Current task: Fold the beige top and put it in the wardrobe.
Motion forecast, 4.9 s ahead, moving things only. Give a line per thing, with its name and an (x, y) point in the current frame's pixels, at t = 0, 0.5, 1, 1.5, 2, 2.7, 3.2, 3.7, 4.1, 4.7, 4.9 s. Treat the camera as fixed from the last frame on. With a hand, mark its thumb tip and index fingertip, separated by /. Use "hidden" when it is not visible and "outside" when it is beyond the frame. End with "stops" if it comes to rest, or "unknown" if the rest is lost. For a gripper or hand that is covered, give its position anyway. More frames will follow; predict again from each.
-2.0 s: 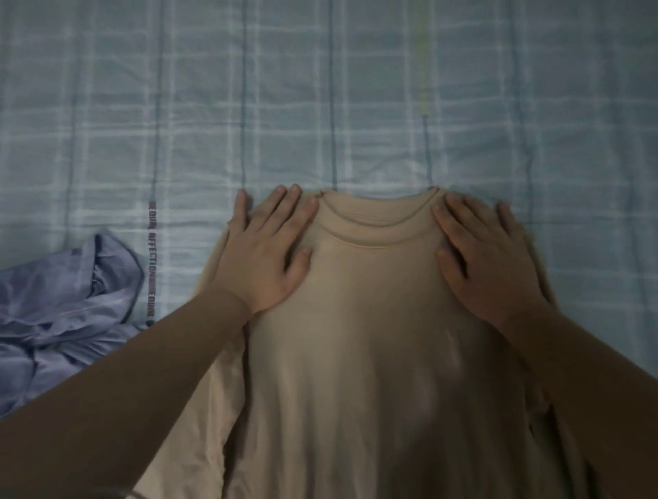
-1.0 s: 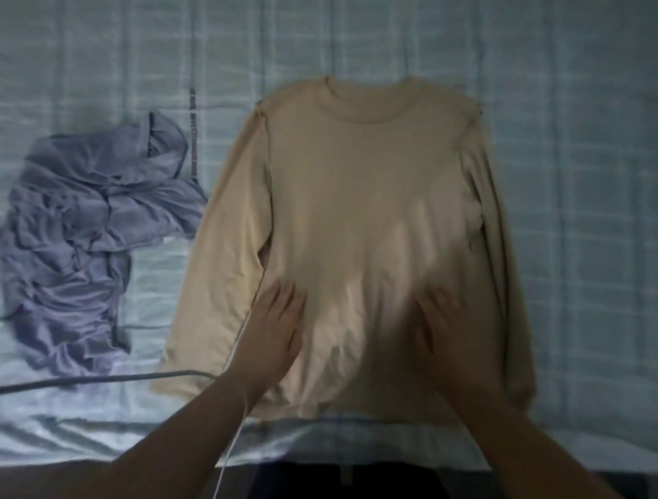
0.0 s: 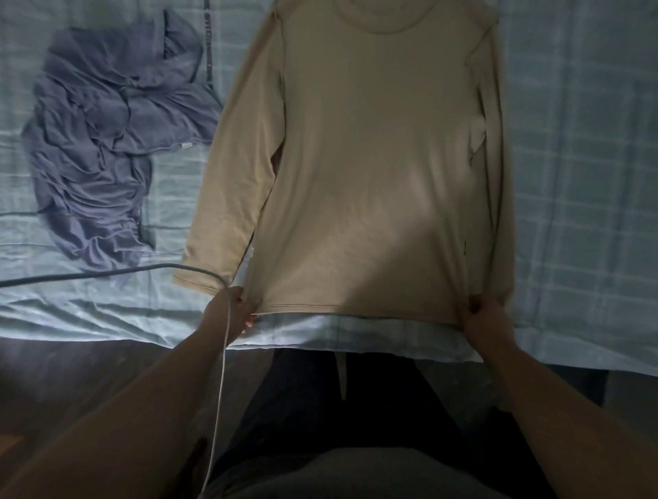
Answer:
beige long-sleeved top: (370, 159) (366, 159) (348, 162) (363, 134) (378, 108) (371, 103) (379, 134) (365, 149) (344, 162) (351, 157) (355, 144)
left hand: (259, 297)/(251, 305) (311, 277)/(309, 262) (463, 252)/(465, 250) (534, 175)/(551, 161) (595, 132)/(587, 131) (564, 120)/(562, 121) (622, 164)/(624, 164) (575, 122)/(585, 119) (523, 148)/(525, 150) (577, 139)/(575, 138) (567, 69)/(559, 72)
right hand: (458, 304)/(468, 302) (490, 286)/(491, 291) (516, 296)/(517, 299) (590, 283)/(584, 284) (638, 274)/(639, 264) (647, 260)/(646, 270) outside (641, 175)/(635, 157) (547, 185)/(549, 175) (585, 184)/(580, 171) (582, 152)/(580, 135)

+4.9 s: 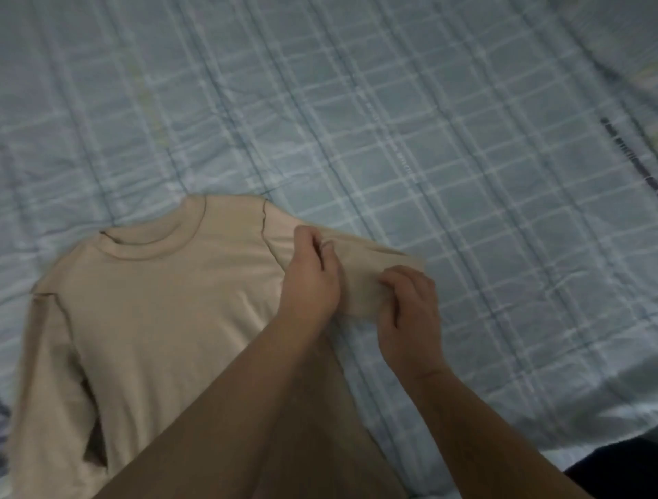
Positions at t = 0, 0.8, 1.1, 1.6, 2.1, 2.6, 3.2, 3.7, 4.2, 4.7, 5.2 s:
beige long-sleeved top: (206, 345) (249, 357) (260, 357) (278, 330) (266, 335) (221, 371) (207, 336) (190, 368) (266, 334) (267, 320) (257, 332)
left hand: (326, 239)/(322, 244) (30, 343)/(35, 354) (39, 357)/(34, 368) outside outside outside outside outside outside outside outside
right hand: (391, 297)/(382, 277) (172, 330)/(173, 295) (166, 338)/(165, 301) (83, 447)/(63, 409) outside outside outside outside outside outside outside

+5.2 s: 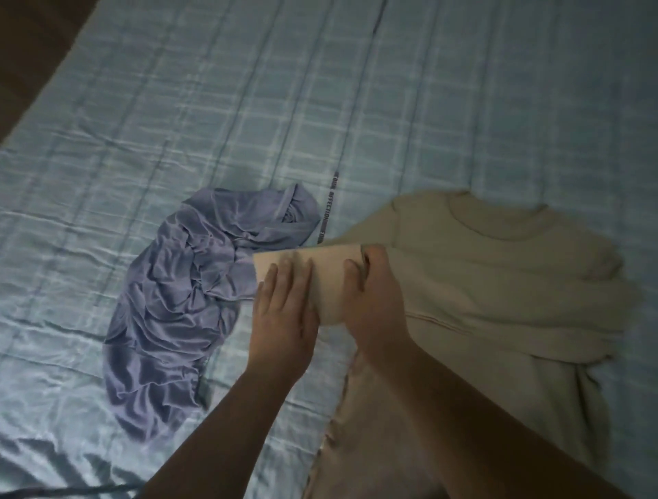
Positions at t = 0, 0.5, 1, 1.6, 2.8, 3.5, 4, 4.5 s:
beige long-sleeved top: (478, 345) (450, 360) (424, 361) (424, 361) (469, 381) (503, 436) (511, 386) (476, 351)
left hand: (308, 301)/(304, 266) (512, 313)/(506, 279) (511, 325)/(504, 291) (504, 343)/(502, 307) outside outside (387, 325)/(398, 332) (383, 245)/(390, 240)
right hand: (352, 258)/(355, 260) (623, 281)/(616, 289) (603, 333)/(605, 308) (576, 385)/(583, 344) outside outside outside (645, 288)/(649, 290)

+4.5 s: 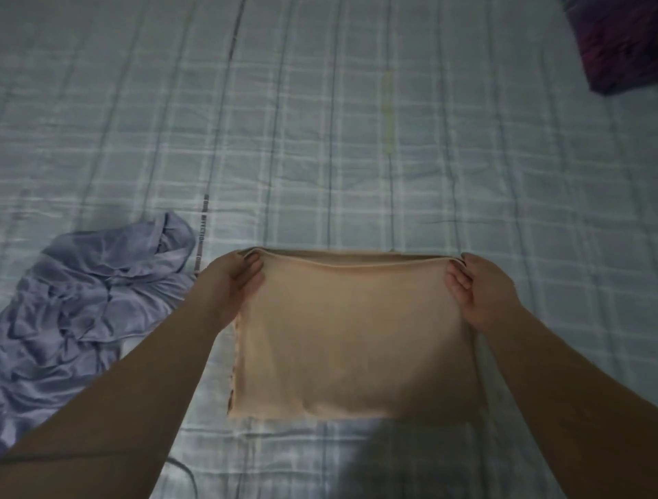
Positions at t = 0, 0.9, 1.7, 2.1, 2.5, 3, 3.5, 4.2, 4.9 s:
beige long-sleeved top: (355, 337) (356, 325) (352, 323) (356, 317) (357, 322) (307, 323) (286, 329) (290, 325) (290, 325)
left hand: (245, 259)/(253, 253) (292, 366)/(289, 331) (436, 317)/(427, 306) (487, 307)/(443, 279) (455, 298)/(439, 282) (318, 271)/(322, 257) (229, 308)/(231, 275) (280, 415)/(272, 354) (250, 477)/(264, 409)
right hand: (462, 256)/(464, 258) (431, 363)/(437, 329) (464, 390)/(473, 379) (463, 395)/(472, 393) (466, 402)/(475, 401) (312, 399)/(313, 368) (230, 433)/(217, 401) (303, 419)/(313, 360) (346, 464)/(330, 418)

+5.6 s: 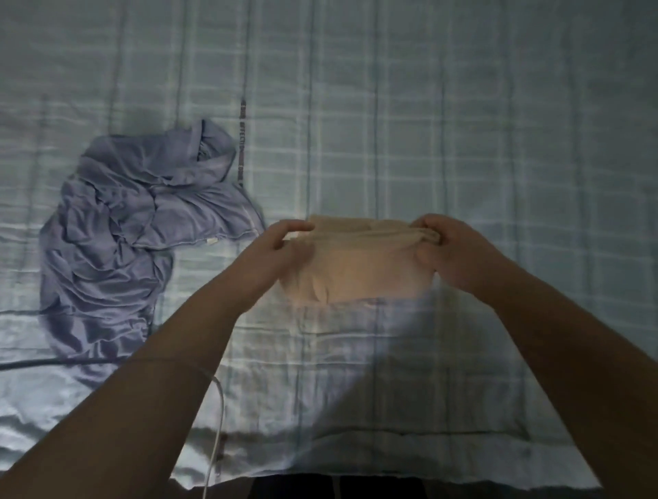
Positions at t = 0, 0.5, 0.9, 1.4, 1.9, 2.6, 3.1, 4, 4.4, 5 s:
beige long-sleeved top: (360, 259) (360, 259) (362, 256) (359, 257) (368, 245) hidden hidden hidden hidden hidden
left hand: (313, 244)/(318, 231) (315, 243)/(299, 235) (311, 234)/(292, 234) (309, 224)/(309, 250) (233, 193)/(285, 217) unknown
right hand: (414, 244)/(407, 240) (409, 223)/(414, 235) (416, 224)/(426, 231) (408, 225)/(407, 247) (504, 180)/(453, 198) unknown

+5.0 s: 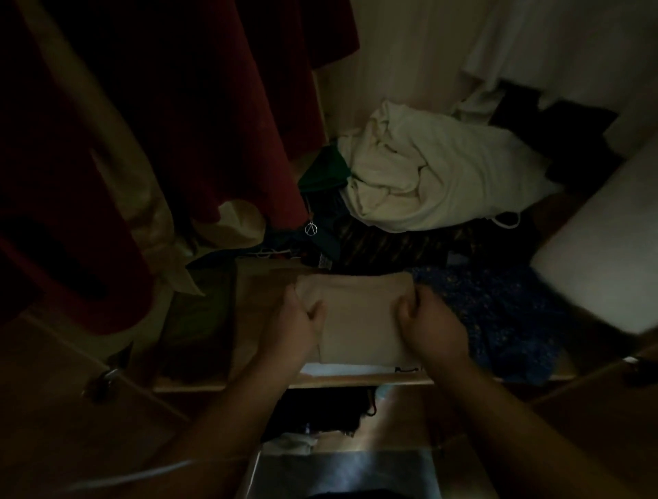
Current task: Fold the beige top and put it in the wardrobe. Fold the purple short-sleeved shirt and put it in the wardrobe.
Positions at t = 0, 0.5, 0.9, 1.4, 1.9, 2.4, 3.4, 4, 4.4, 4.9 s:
left hand: (324, 300)/(294, 285) (351, 319)/(345, 292) (351, 313)/(345, 285) outside unknown
right hand: (402, 296)/(410, 292) (368, 316)/(376, 288) (368, 310)/(376, 289) outside unknown

